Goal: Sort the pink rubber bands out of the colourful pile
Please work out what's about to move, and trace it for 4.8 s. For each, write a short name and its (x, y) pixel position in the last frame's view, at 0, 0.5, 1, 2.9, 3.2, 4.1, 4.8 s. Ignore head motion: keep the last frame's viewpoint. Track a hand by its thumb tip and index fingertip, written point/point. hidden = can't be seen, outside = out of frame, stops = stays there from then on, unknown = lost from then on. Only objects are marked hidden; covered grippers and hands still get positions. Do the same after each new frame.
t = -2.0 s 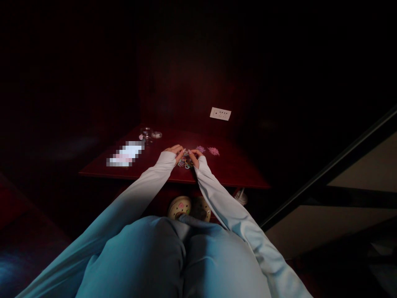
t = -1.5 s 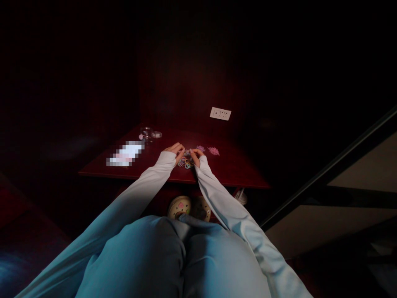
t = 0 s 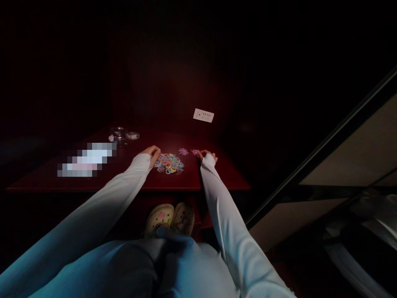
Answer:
left hand: (157, 150)/(159, 153) (153, 154)/(155, 154) (152, 156)/(155, 155) (164, 152)/(166, 154) (168, 157)/(170, 156) (166, 154)/(168, 155) (166, 155)/(167, 159)
right hand: (199, 152)/(199, 155) (201, 159)/(200, 162) (205, 164)/(203, 159) (185, 159)/(183, 159) (181, 159)/(181, 158) unknown

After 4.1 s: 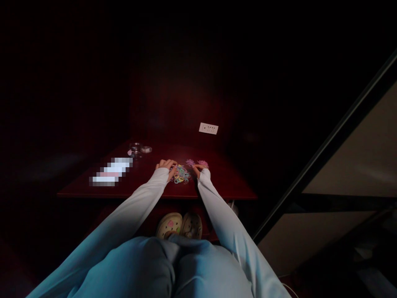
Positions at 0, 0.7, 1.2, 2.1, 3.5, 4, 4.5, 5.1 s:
pile of colourful rubber bands: (181, 174) (181, 174) (181, 174) (181, 174) (175, 175) (174, 175) (172, 174) (175, 175)
pink rubber band: hidden (178, 167) (179, 167) (198, 161) hidden hidden hidden hidden

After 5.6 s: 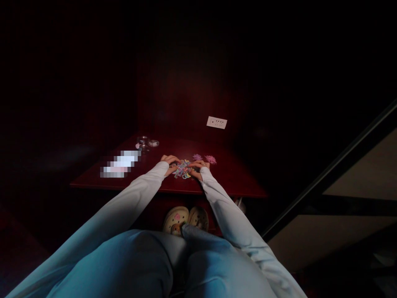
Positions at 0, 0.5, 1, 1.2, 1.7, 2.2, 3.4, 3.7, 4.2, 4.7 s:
pink rubber band: hidden hidden hidden hidden hidden (189, 162) (214, 156) (216, 157) hidden hidden
left hand: (176, 166)/(179, 164) (176, 166)/(180, 164) (176, 166)/(180, 165) (182, 165)/(184, 163) (182, 166)/(184, 165) (184, 166)/(186, 165) (184, 167)/(183, 164) (183, 165)/(184, 164) (177, 161)/(180, 160) (176, 165)/(180, 169)
right hand: (187, 170)/(186, 166) (189, 171)/(188, 168) (188, 166)/(189, 167) (185, 164)/(187, 166) (188, 164)/(188, 166) (191, 159)/(190, 162) (215, 155)/(213, 156) (215, 156)/(215, 156) (226, 157)/(219, 164) (199, 158)/(195, 170)

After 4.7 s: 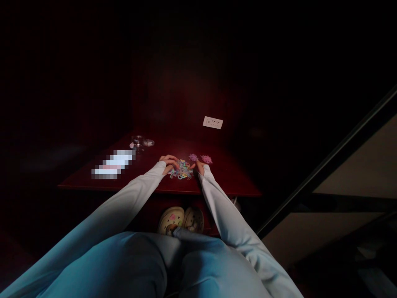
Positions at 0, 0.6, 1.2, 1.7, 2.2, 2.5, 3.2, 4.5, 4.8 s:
left hand: (171, 164)/(176, 169) (172, 165)/(179, 163) (171, 165)/(177, 163) (172, 165)/(177, 164) (173, 165)/(178, 165) (173, 160)/(179, 159) (181, 168)/(185, 165) (183, 164)/(182, 166) (183, 166)/(182, 168)
right hand: (195, 158)/(191, 169) (191, 158)/(187, 165) (184, 170)/(185, 167) (184, 169)/(187, 168) (186, 162)/(190, 166) (185, 160)/(188, 164) (189, 161)/(190, 166) (185, 163)/(187, 167) (188, 160)/(188, 165)

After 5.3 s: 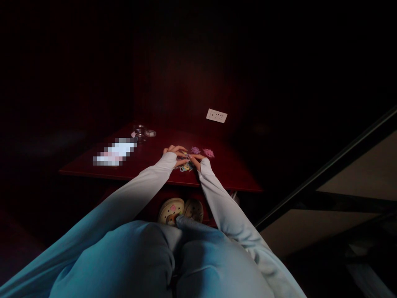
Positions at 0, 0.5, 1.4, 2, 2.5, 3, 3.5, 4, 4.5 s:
pink rubber band: (189, 155) (196, 152) (203, 147) hidden hidden hidden hidden hidden hidden
left hand: (188, 160)/(187, 159) (184, 156)/(184, 157) (181, 153)/(182, 154) (175, 152)/(175, 155) (176, 158)/(180, 162) (180, 163)/(182, 163) (182, 165)/(182, 163) (181, 164)/(181, 163) (184, 161)/(181, 161)
right hand: (187, 154)/(188, 158) (196, 152)/(194, 154) (202, 144)/(198, 150) (216, 148)/(204, 157) unknown

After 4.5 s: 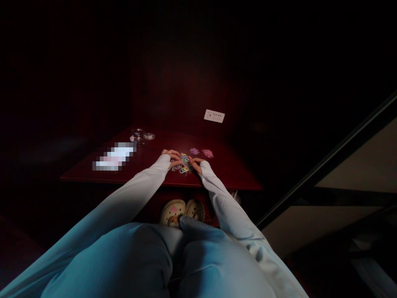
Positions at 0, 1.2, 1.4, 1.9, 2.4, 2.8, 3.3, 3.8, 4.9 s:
pink rubber band: hidden (184, 158) (182, 157) (182, 157) (184, 157) (186, 156) (186, 156) (190, 154) (201, 149)
left hand: (183, 162)/(180, 162) (185, 157)/(181, 158) (184, 157)/(180, 158) (184, 156)/(181, 156) (184, 155)/(182, 156) (183, 153)/(182, 159) (182, 154)/(182, 162) (183, 152)/(182, 162) (179, 150)/(181, 152)
right hand: (188, 160)/(187, 163) (185, 156)/(182, 162) (182, 157)/(179, 161) (181, 157)/(179, 159) (184, 157)/(182, 161) (188, 154)/(186, 159) (187, 154)/(185, 162) (190, 151)/(186, 159) (200, 146)/(197, 153)

